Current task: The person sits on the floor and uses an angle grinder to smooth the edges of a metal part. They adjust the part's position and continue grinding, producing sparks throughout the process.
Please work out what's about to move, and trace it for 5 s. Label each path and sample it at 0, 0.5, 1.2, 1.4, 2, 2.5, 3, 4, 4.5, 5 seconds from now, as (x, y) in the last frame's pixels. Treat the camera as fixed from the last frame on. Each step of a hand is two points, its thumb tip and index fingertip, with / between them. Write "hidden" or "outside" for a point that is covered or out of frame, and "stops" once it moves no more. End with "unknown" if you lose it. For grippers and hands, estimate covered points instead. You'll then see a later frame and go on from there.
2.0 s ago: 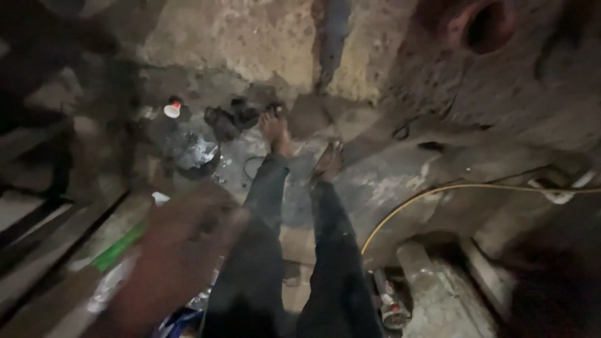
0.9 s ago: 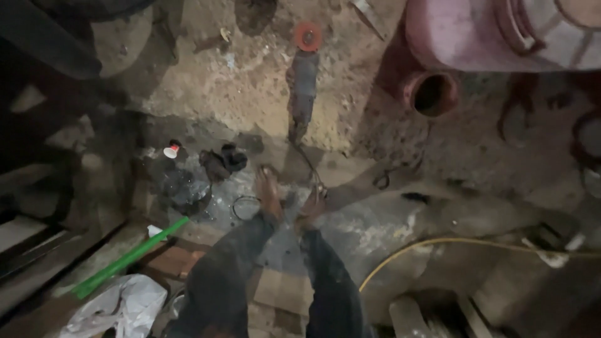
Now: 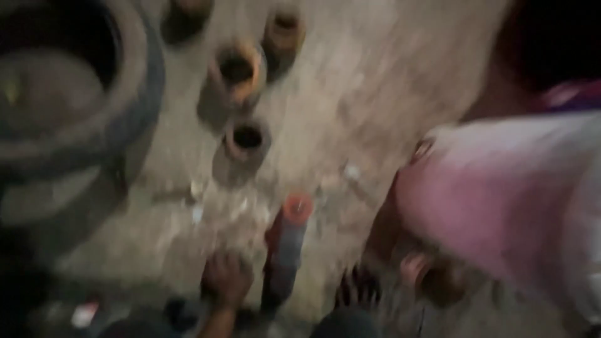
grey angle grinder: (285, 255) (285, 255) (285, 255) (291, 240) (267, 254) (270, 287) (258, 259) (259, 246) (257, 251) (254, 254)
small worn red disc: (298, 207) (298, 207) (298, 207) (302, 198) (283, 210) (285, 208) (287, 206) (283, 198) (282, 200) (279, 209)
flat metal grinder spanner: (358, 179) (358, 179) (358, 179) (358, 179) (358, 179) (358, 179) (358, 179) (315, 210) (291, 227) (289, 223)
metal lock nut: (299, 206) (299, 206) (299, 206) (303, 198) (286, 210) (288, 208) (289, 207) (286, 199) (285, 203) (284, 211)
left hand: (240, 259)/(234, 258) (259, 222)/(243, 214) (266, 237)/(260, 221) (267, 234)/(260, 221) (280, 219)/(266, 190) (302, 253)/(294, 220) (268, 218)/(267, 191) (269, 207)/(267, 187) (267, 211)/(264, 190) (269, 218)/(261, 192)

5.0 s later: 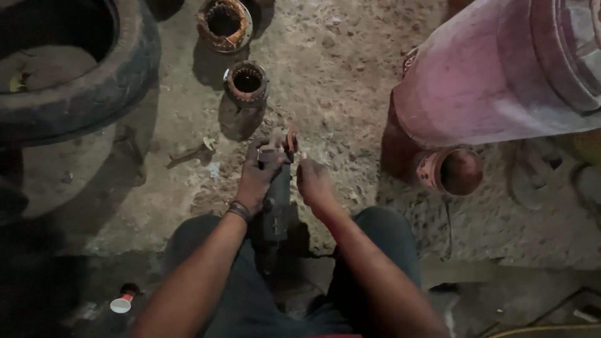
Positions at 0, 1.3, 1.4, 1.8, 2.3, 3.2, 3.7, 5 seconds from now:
small worn red disc: (290, 142) (290, 136) (290, 136) (292, 145) (291, 142) (293, 142) (304, 137) (307, 146)
flat metal grinder spanner: (301, 157) (302, 151) (300, 149) (297, 162) (294, 169) (313, 148) (291, 169) hidden
metal lock nut: (295, 143) (294, 138) hidden hidden hidden (297, 141) hidden (315, 148)
left hand: (282, 160)/(268, 140) (275, 157)/(264, 138) (274, 158)/(262, 139) (277, 159)/(267, 143) (291, 172)/(267, 145) (284, 171)/(273, 144) (295, 171)/(283, 142) (298, 174)/(283, 147)
right hand: (305, 153)/(300, 175) (303, 150)/(297, 168) (300, 151)/(295, 159) (300, 153)/(294, 175) (300, 156)/(296, 172) (312, 155)/(320, 163) (287, 178)/(287, 161) (322, 141)/(320, 149)

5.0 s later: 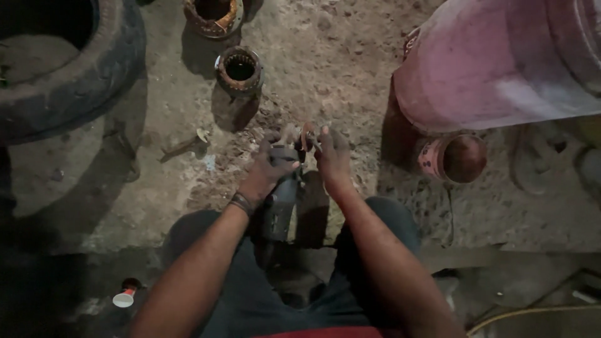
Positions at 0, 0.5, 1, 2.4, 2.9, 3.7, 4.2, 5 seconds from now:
small worn red disc: (305, 135) (305, 134) (303, 139) (336, 123) stops
large red cutting disc: hidden hidden hidden outside outside (304, 130) (304, 133) (306, 136)
right hand: (321, 130)/(319, 138) (309, 136)/(313, 131) (309, 138)/(309, 129) (538, 58)/(557, 52) outside (317, 144)/(318, 151) (318, 144)/(320, 154) (324, 137)/(325, 127)

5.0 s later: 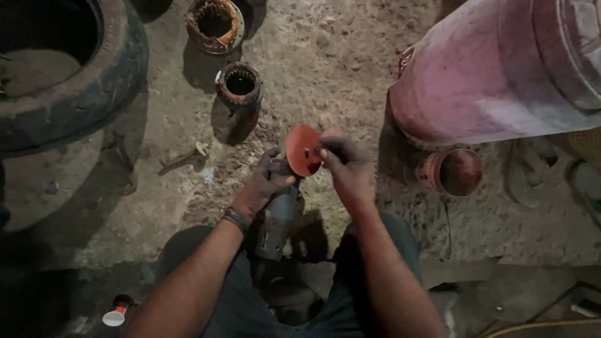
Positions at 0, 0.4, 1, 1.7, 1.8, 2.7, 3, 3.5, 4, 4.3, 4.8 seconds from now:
large red cutting disc: (304, 150) (305, 152) (301, 152) (304, 152) (304, 152) (299, 144) (298, 143) (300, 145) (293, 140) stops
flat metal grinder spanner: hidden hidden hidden hidden hidden hidden (318, 153) (307, 155) (297, 152) (284, 167) (289, 160)
metal lock nut: (316, 152) (311, 153) (309, 152) (306, 153) (305, 152) (300, 143) (301, 141) (303, 143) (297, 138) stops
left hand: (291, 180)/(280, 150) (293, 181)/(284, 151) (294, 181)/(281, 151) (293, 179)/(281, 149) (291, 180)/(281, 151) (288, 175)/(277, 144) (287, 174)/(278, 147) (288, 174)/(278, 145) (286, 170)/(274, 142) (288, 169)/(267, 141) (287, 169)/(266, 142)
right hand: (323, 152)/(323, 142) (318, 151)/(318, 144) (315, 153)/(321, 144) (327, 145)/(327, 145) (333, 142)/(334, 136) (336, 152)/(334, 145) (327, 158)/(330, 147) (322, 157)/(323, 147) (310, 157)/(311, 150) (292, 167)/(303, 152) (305, 163)/(304, 155)

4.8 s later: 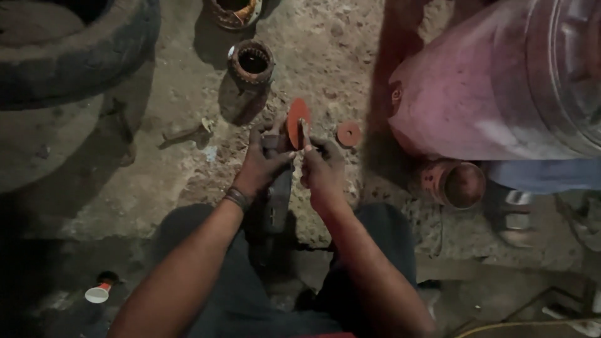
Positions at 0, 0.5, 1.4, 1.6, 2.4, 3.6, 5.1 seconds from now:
grey angle grinder: (277, 183) (278, 188) (278, 190) (280, 191) (275, 184) (277, 172) (308, 196)
small worn red disc: (348, 133) hidden hidden hidden (349, 131) outside hidden
large red cutting disc: (299, 124) (303, 126) (305, 130) (306, 132) (290, 118) (290, 113) (318, 120)
flat metal grinder spanner: (305, 141) (329, 131) (316, 135) (318, 137) hidden outside hidden
metal lock nut: (305, 126) (306, 127) (307, 130) (311, 132) (292, 119) (293, 113) (318, 120)
left hand: (291, 155)/(271, 126) (288, 156)/(279, 124) (291, 157)/(284, 129) (292, 159)/(288, 132) (280, 151)/(272, 122) (285, 142)/(274, 120) (308, 165)/(314, 139)
right hand: (311, 150)/(310, 143) (332, 141)/(336, 125) (323, 145)/(326, 133) (322, 145)/(324, 134) (339, 130)/(340, 132) (564, 98)/outside (309, 188)/(293, 187)

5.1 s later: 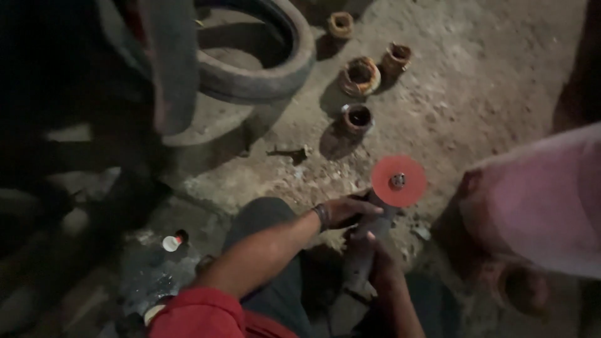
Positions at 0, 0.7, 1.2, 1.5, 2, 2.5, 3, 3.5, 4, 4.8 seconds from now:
grey angle grinder: (366, 242) (362, 248) (422, 239) (421, 240) (415, 234) (411, 233) (402, 237) (400, 237) stops
large red cutting disc: (398, 180) (392, 194) (469, 197) (471, 198) (453, 192) (445, 186) (418, 189) (405, 195) (399, 195) (398, 200)
metal lock nut: (398, 180) (390, 193) (467, 196) (468, 197) (450, 192) (442, 185) (416, 188) (402, 194) (396, 195) (396, 200)
round metal motor stator: (356, 120) (356, 120) (356, 120) (356, 120) (364, 121) (371, 138) (376, 170) (383, 171) stops
left hand: (377, 213)/(389, 196) (382, 236)/(388, 229) (377, 271)/(394, 256) (379, 270)/(392, 259) (367, 133)/(364, 122) (368, 121)/(365, 122) (367, 160)/(369, 165) (382, 166)/(383, 169) (383, 170)/(378, 178) (383, 174)/(379, 181)
right hand: (370, 235)/(355, 230) (368, 243)/(359, 233) (424, 230)/(414, 225) (424, 230)/(418, 224) (413, 227)/(406, 225) (408, 221)/(405, 220) (394, 228)/(392, 229) (387, 232)/(392, 232) (383, 232)/(388, 232) (381, 237)/(384, 237)

